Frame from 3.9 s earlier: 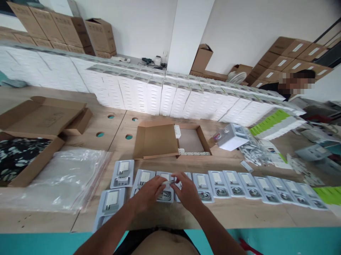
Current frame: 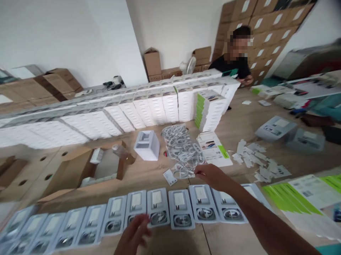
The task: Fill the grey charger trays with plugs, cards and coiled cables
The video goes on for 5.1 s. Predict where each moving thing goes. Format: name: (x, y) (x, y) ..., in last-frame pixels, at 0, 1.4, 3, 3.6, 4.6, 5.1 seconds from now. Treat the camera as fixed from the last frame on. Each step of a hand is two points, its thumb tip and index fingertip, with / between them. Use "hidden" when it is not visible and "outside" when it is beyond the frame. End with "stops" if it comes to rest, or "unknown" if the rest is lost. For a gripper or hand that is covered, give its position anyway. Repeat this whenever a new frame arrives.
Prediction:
coiled white cable: (185, 172) (95, 230) (101, 217) (98, 221) outside outside
left hand: (147, 213)/(153, 213) (90, 220)/(100, 232) (98, 218)/(109, 214) (96, 219)/(108, 212) outside outside
right hand: (196, 175)/(195, 177) (95, 224)/(100, 228) (112, 206)/(112, 206) (99, 214)/(105, 216) unknown

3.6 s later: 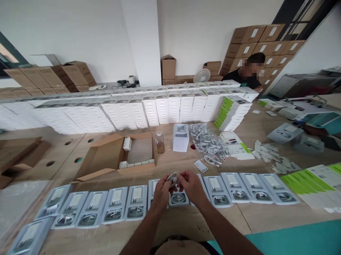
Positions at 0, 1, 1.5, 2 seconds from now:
coiled white cable: (174, 181) outside outside outside
left hand: (173, 178)/(177, 176) outside outside outside/(32, 247)

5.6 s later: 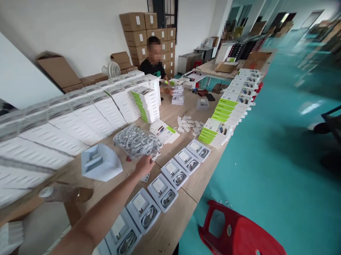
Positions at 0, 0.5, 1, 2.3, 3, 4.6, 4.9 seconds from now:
coiled white cable: (153, 156) (170, 205) hidden hidden hidden hidden hidden
left hand: (155, 160)/(154, 162) (165, 189)/(172, 202) unknown

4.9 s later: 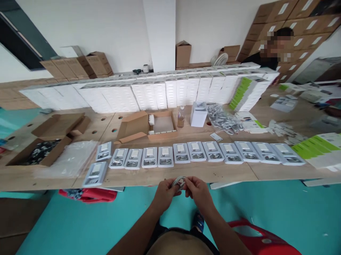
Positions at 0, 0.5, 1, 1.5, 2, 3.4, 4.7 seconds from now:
coiled white cable: (180, 183) (165, 197) (83, 178) (87, 182) (87, 182) (65, 178) (90, 178)
left hand: (181, 186)/(183, 181) (163, 199)/(166, 196) (82, 181)/(87, 177) (83, 188)/(90, 184) (84, 184)/(88, 180) (65, 178)/(68, 177) (87, 177)/(91, 177)
right hand: (183, 177)/(183, 184) (170, 197)/(169, 190) unknown

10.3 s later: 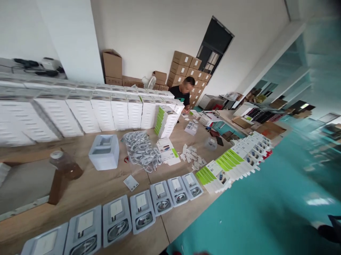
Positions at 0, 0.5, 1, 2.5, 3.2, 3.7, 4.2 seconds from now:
white and green retail box: (168, 151) (172, 150) (179, 158) (173, 186) (165, 174) (159, 185) hidden
small white cardboard scrap: hidden hidden hidden hidden hidden (180, 161) (188, 152)
right hand: (196, 227)/(197, 219) (177, 154)/(178, 153) (184, 166)/(182, 168) (174, 185)/(169, 186) (167, 174)/(166, 180) (182, 163)/(179, 163) (187, 151)/(188, 154)

